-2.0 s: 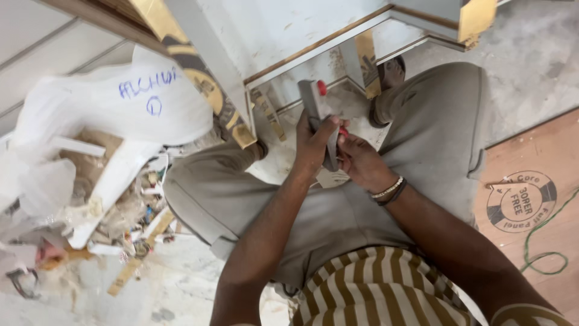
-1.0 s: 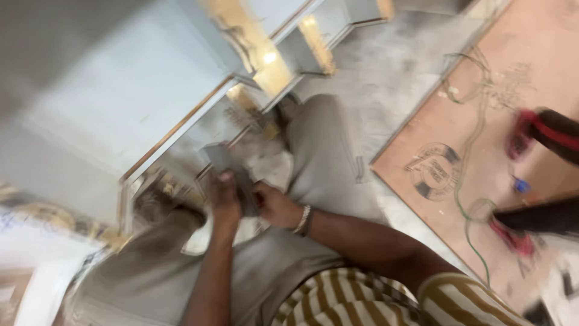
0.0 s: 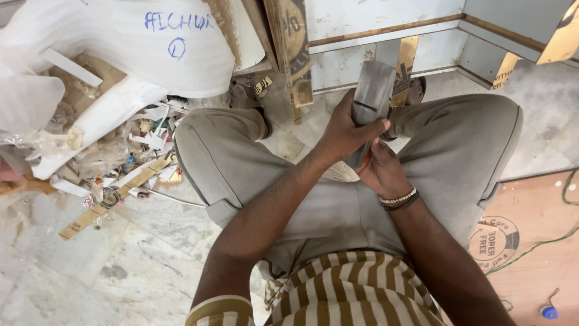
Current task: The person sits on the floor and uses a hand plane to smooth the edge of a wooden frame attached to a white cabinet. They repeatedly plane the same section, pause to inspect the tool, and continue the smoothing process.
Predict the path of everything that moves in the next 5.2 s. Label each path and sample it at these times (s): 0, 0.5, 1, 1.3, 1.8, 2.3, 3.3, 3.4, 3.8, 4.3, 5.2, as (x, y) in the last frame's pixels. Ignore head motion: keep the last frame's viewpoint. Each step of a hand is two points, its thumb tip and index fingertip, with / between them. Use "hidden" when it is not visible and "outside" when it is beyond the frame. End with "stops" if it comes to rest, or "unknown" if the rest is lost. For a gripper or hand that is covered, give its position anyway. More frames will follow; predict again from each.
grey metal hand plane with red knob: (367, 110) (377, 110) (373, 107) (376, 108) (380, 108) (381, 108) (380, 108) (381, 108) (378, 108) (374, 107) (379, 110)

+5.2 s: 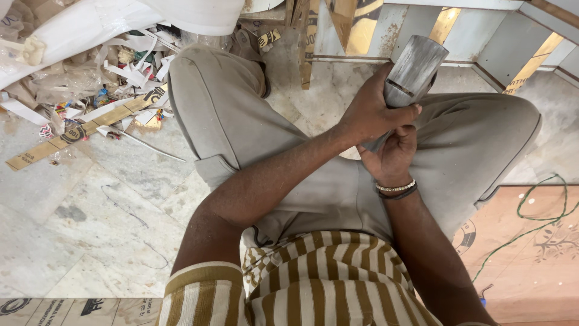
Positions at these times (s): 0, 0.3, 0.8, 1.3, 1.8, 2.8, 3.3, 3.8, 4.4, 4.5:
grey metal hand plane with red knob: (403, 91) (406, 90) (394, 88) (384, 94) (395, 99) (410, 103) (407, 96) (399, 92) stops
left hand: (417, 110)/(408, 72) (419, 110)/(407, 67) (413, 105)/(403, 73) (406, 107)/(402, 79) (413, 117)/(408, 83) (427, 124)/(412, 81) (415, 87)/(405, 76) (423, 111)/(407, 68) (418, 109)/(405, 68) (416, 106)/(404, 67)
right hand: (399, 120)/(382, 103) (401, 119)/(382, 103) (398, 122)/(375, 105) (388, 126)/(366, 111) (394, 126)/(367, 108) (396, 129)/(376, 110) (396, 121)/(374, 110) (400, 117)/(376, 101) stops

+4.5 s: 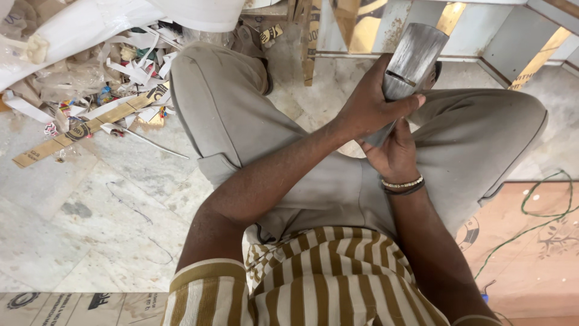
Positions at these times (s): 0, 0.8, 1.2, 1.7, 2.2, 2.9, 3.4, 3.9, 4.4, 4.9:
grey metal hand plane with red knob: (403, 83) (401, 85) (403, 87) (405, 87) (405, 87) (408, 91) (407, 92) (409, 92) (406, 98) (402, 109)
left hand: (419, 101)/(407, 61) (418, 102)/(407, 65) (419, 104)/(406, 68) (419, 107)/(405, 66) (419, 107)/(407, 65) (423, 112)/(411, 70) (422, 111)/(407, 72) (425, 112)/(408, 72) (420, 128)/(417, 68) (420, 132)/(426, 113)
right hand: (402, 115)/(380, 98) (401, 121)/(376, 101) (401, 122)/(377, 103) (404, 120)/(380, 100) (402, 123)/(378, 103) (402, 127)/(381, 104) (399, 124)/(381, 105) (403, 124)/(382, 102) (409, 135)/(386, 106) (375, 164)/(381, 148)

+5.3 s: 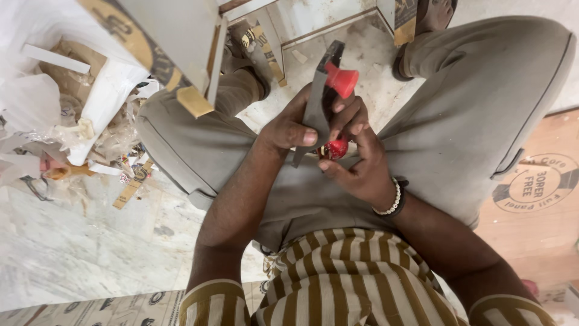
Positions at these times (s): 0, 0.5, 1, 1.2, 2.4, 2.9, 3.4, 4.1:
grey metal hand plane with red knob: (322, 104) (324, 103) (335, 81) (336, 74) (341, 64) (324, 61) (334, 64) (339, 65)
left hand: (312, 138)/(335, 112) (315, 142)/(343, 105) (346, 101)/(347, 53) (346, 92)/(344, 49) (343, 79)/(334, 50) (329, 60)/(333, 53) (336, 73)/(336, 55) (347, 74)/(334, 55)
right hand: (318, 161)/(344, 116) (320, 167)/(361, 113) (338, 122)/(332, 110) (346, 112)/(332, 101) (359, 97)/(343, 80) (345, 97)/(331, 81) (358, 93)/(338, 87) (330, 110)/(337, 80)

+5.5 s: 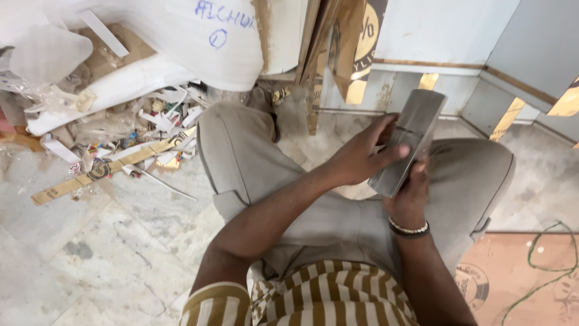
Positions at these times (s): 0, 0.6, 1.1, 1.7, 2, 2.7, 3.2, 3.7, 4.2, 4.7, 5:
grey metal hand plane with red knob: (407, 141) (364, 93) (360, 90) (387, 35) hidden hidden hidden (373, 84) (362, 138) (368, 124) (383, 91)
left hand: (406, 152)/(401, 120) (317, 18)/outside (309, 4)/outside outside outside outside outside outside outside outside outside
right hand: (424, 168)/(408, 135) (372, 111)/(369, 109) (378, 97)/(365, 93) (397, 55)/(389, 57) outside outside outside (365, 98)/(381, 83) (384, 139)/(371, 141) (368, 145)/(378, 143) (386, 129)/(390, 129)

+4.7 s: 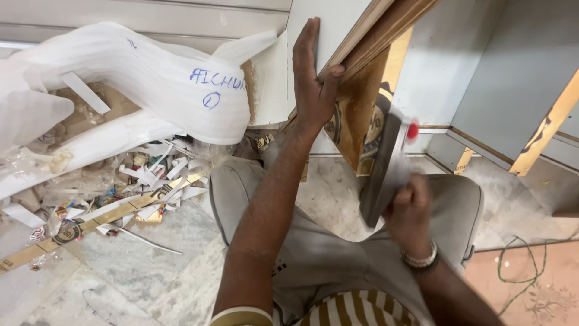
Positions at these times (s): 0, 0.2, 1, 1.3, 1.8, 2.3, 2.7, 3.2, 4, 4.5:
grey metal hand plane with red knob: (389, 166) (397, 140) (388, 181) (410, 130) (401, 117) (404, 90) (380, 181) (403, 126) (413, 141) (415, 143)
left hand: (339, 71)/(313, 24) (340, 72)/(315, 27) (346, 70)/(317, 24) (349, 70)/(321, 25) (342, 70)/(314, 24) (340, 68)/(314, 22) (338, 70)/(308, 25) (343, 146)/(307, 97) (366, 137)/(342, 111) (376, 98)/(389, 60)
right hand: (397, 184)/(395, 180) (409, 170)/(402, 167) (401, 202)/(393, 188) (411, 172)/(407, 163) (409, 159)/(399, 147) (411, 128)/(402, 125) (389, 197)/(390, 189) (432, 137)/(405, 133) (431, 151)/(415, 149) (433, 149)/(415, 150)

